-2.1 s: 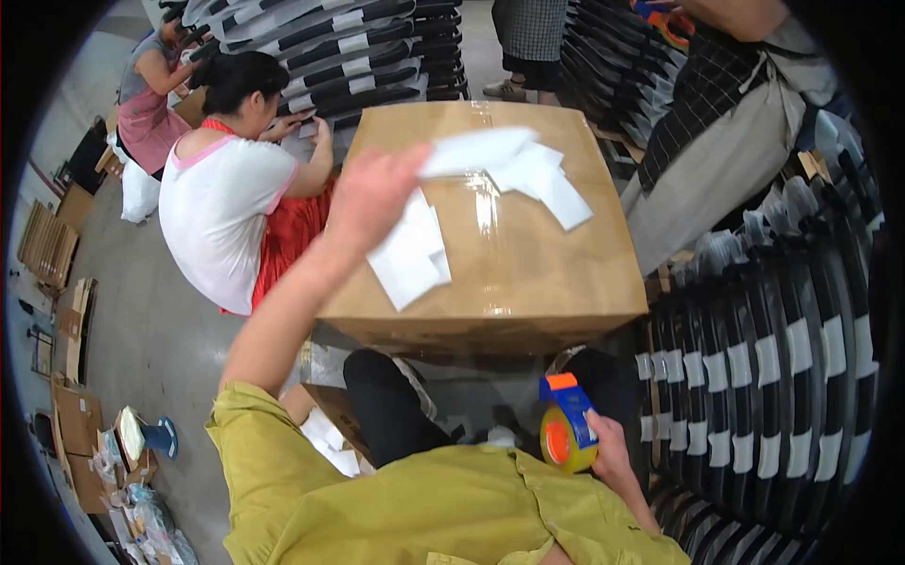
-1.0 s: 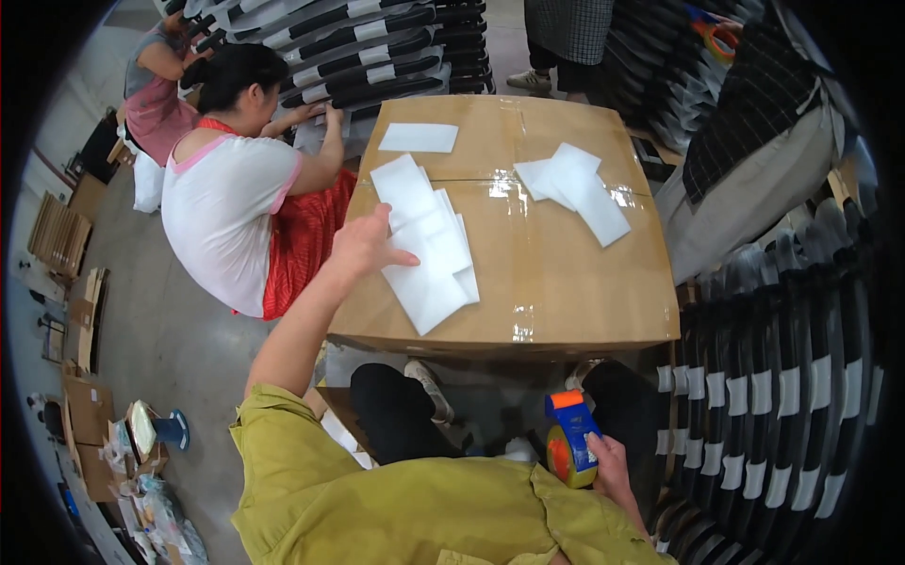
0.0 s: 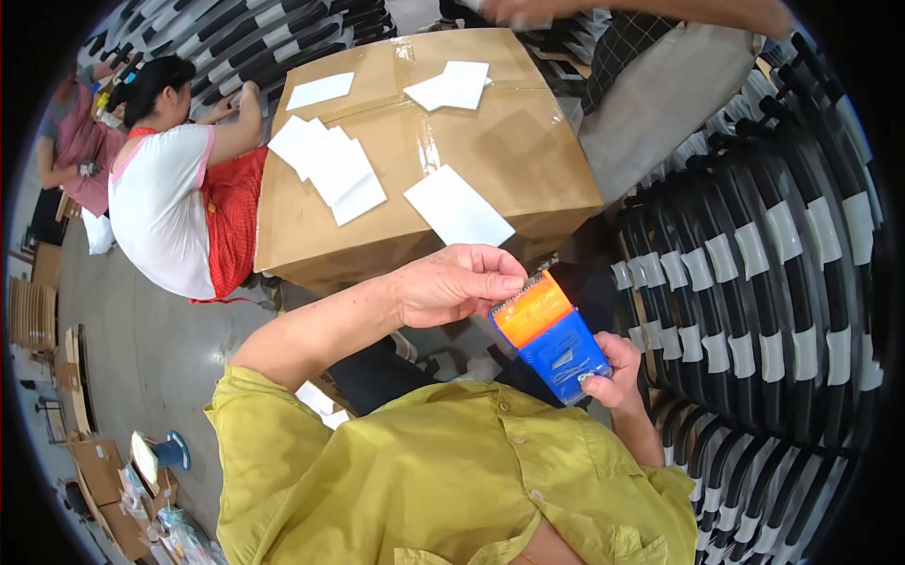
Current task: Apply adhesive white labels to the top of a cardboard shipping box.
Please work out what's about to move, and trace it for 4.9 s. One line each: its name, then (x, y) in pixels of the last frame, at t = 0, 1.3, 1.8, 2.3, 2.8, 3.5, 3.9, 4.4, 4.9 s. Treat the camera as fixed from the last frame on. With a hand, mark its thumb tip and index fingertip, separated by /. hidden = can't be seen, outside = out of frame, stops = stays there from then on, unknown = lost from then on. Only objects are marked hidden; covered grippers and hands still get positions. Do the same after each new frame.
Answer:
blue and orange tape dispenser: (552, 339) (507, 319) (536, 242) (507, 163) (565, 194) (600, 255) (579, 216) (558, 198) (556, 229)
white label sheet: (457, 208) (457, 208) (457, 208) (457, 208) (457, 208) (457, 208) (457, 208) (447, 188) (439, 199)
left hand: (522, 275)/(525, 283) (408, 200)/(409, 208) (347, 176)/(353, 176) (400, 161)/(401, 167) (424, 146)/(423, 145) (487, 170)/(485, 168) (422, 168)/(419, 172) (418, 178)/(412, 179) (393, 205)/(378, 196)
right hand: (583, 381)/(577, 354) (537, 344)/(532, 334) (585, 258)/(576, 253) (543, 158)/(536, 170) (603, 192)/(596, 202) (641, 266)/(627, 268) (612, 214)/(599, 217) (574, 189)/(566, 193) (571, 220)/(562, 225)

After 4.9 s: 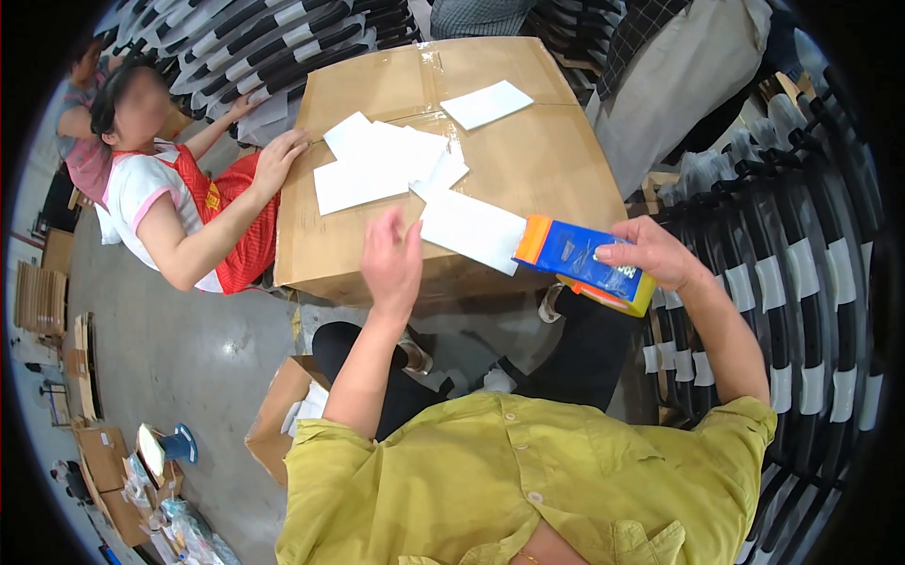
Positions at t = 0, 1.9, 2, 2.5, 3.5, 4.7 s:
blue and orange tape dispenser: (585, 263) (556, 332) (555, 338) (564, 348) (555, 368) (533, 352)
white label sheet: (471, 229) (336, 115) (327, 117) hidden hidden hidden
white label sheet: (356, 184) (356, 184) (356, 184) (360, 159) (502, 198) (502, 198)
left hand: (420, 226)/(405, 216) (313, 121)/(304, 120) (311, 130)/(307, 135) (347, 185)/(332, 135) (545, 293)/(544, 310) (464, 251)/(459, 282)
right hand: (602, 257)/(591, 257) (574, 328)/(567, 338) (573, 334)/(566, 343) (583, 361)/(577, 362) (575, 421)/(575, 388) (555, 369)/(546, 369)

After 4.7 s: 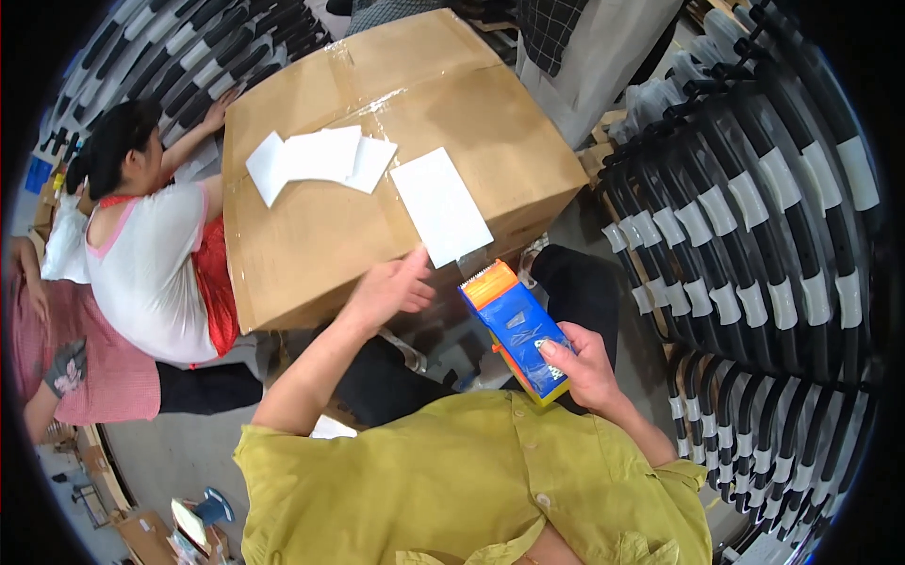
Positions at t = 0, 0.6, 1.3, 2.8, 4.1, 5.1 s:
blue and orange tape dispenser: (519, 331) (555, 364) (539, 327) (597, 244) (508, 342) (479, 344)
white label sheet: (441, 206) (613, 360) (276, 112) hidden hidden hidden
white label sheet: (322, 153) (322, 153) (322, 153) (405, 200) (397, 194) (397, 194)
left hand: (421, 246)/(425, 277) (555, 339)/(557, 337) (255, 125)/(247, 131) (359, 198)/(372, 196) (467, 277)/(471, 283) (403, 188)/(401, 198)
right hand: (545, 343)/(536, 344) (584, 351)/(571, 346) (560, 319)/(553, 332) (631, 270)/(614, 251) (533, 396)/(534, 359) (505, 377)/(501, 364)

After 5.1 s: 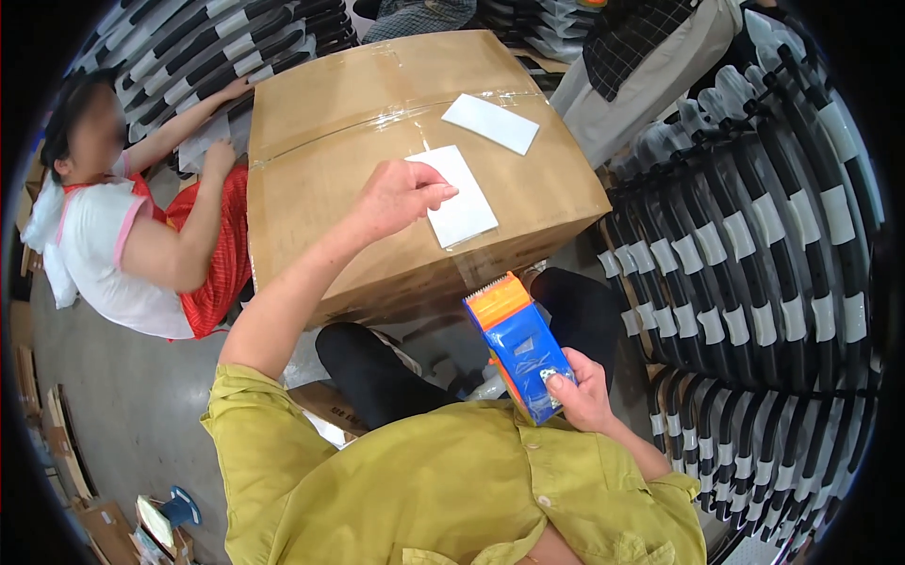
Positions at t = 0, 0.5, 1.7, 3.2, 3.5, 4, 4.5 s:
blue and orange tape dispenser: (520, 346) (509, 302) (547, 338) (577, 336) (571, 353) (563, 330) (553, 310)
white label sheet: (457, 196) (457, 201) (546, 194) hidden hidden hidden hidden
white label sheet: (491, 123) (491, 123) (491, 123) (497, 182) (498, 197) (498, 197) (499, 213)
left hand: (455, 192)/(447, 202) (432, 160)/(422, 138) (447, 202)/(455, 166) (520, 249)/(507, 223) (554, 294)/(551, 302) (475, 181)/(466, 180) (433, 224)/(440, 249)
right hand: (547, 377)/(539, 366) (536, 313)/(522, 316) (569, 320)/(552, 325) (604, 367)/(596, 352) (598, 392)/(595, 366) (591, 351)/(579, 342) (577, 315)/(560, 317)

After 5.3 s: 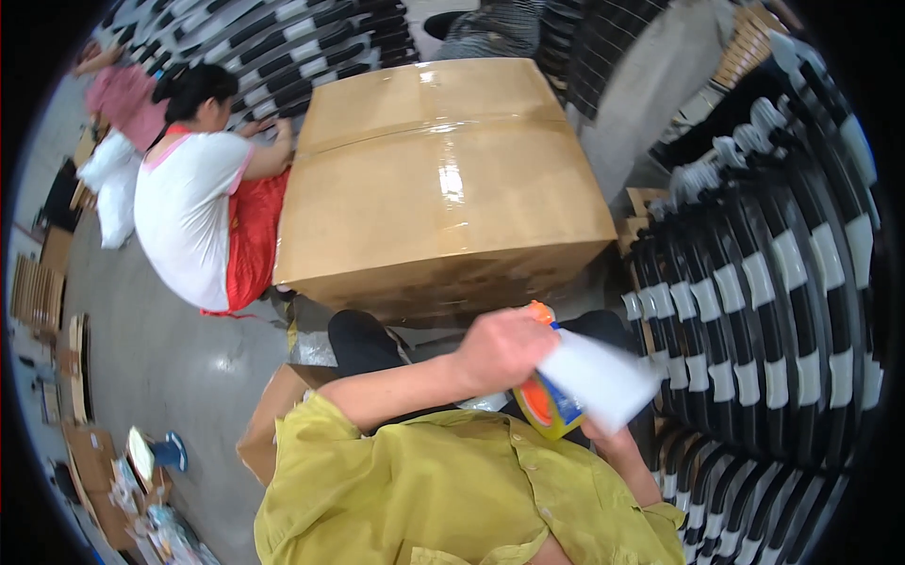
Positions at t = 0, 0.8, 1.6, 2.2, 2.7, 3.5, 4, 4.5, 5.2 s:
blue and orange tape dispenser: (546, 384) (538, 358) (499, 361) (473, 360) (461, 362) (454, 366) (477, 367) (472, 367) (538, 349)
white label sheet: (597, 379) (397, 131) (392, 130) (392, 130) (392, 130) (392, 130) hidden hidden hidden
stack of white label sheets: hidden hidden (319, 425) (319, 425) (349, 439) (342, 430) (335, 440) (286, 432) (364, 120)
left hand: (535, 331)/(540, 326) (369, 131)/(360, 125) (376, 424)/(352, 439) (349, 395)/(326, 406) (360, 409)/(341, 406) (368, 392)/(359, 388) (372, 409)/(338, 406) (264, 437)/(248, 443) (370, 146)/(310, 104)
right hand: (581, 389)/(571, 371) (557, 352)/(551, 363) (508, 340)/(508, 351) (474, 341)/(481, 352) (460, 361)/(477, 368) (451, 365)/(476, 372) (479, 369)/(493, 372) (482, 368)/(484, 374) (542, 354)/(541, 359)

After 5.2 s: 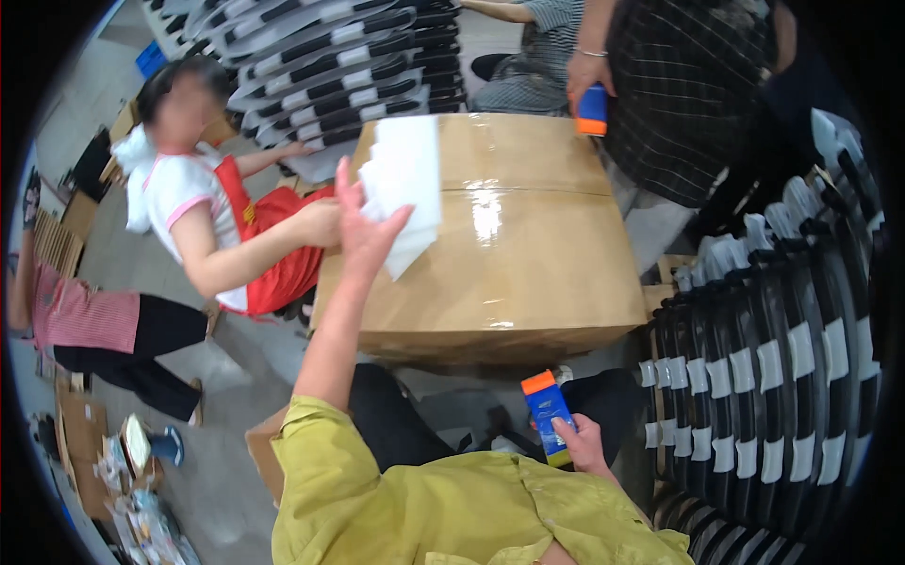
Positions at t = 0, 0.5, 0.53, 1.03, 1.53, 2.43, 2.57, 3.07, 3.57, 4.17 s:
blue and orange tape dispenser: (549, 417) (542, 426) (542, 429) (553, 441) (592, 423) (590, 415) (598, 420) (574, 451) (562, 425) (559, 416)
stack of white label sheets: (403, 191) (391, 241) stops
white label sheet: hidden (402, 203) (402, 203) (412, 203) (511, 259) (521, 252) (532, 277) (544, 291) stops
white label sheet: hidden hidden hidden hidden (531, 292) (488, 254) stops
left hand: (407, 217)/(349, 166) (385, 215)/(372, 181) (388, 214)/(375, 179) (406, 217)/(389, 186) (497, 262)/(483, 244) (519, 260)/(508, 241) (521, 289)/(507, 258) (583, 400)/(581, 408) (551, 315)/(543, 322) (482, 285)/(477, 287)
right hand: (551, 422)/(550, 426) (543, 433)/(544, 436) (543, 435)/(544, 437) (556, 449)/(555, 451) (602, 447)/(596, 437) (608, 443)/(601, 432) (607, 455)/(605, 438) (579, 495)/(594, 464) (572, 466)/(568, 450) (580, 430)/(568, 428)

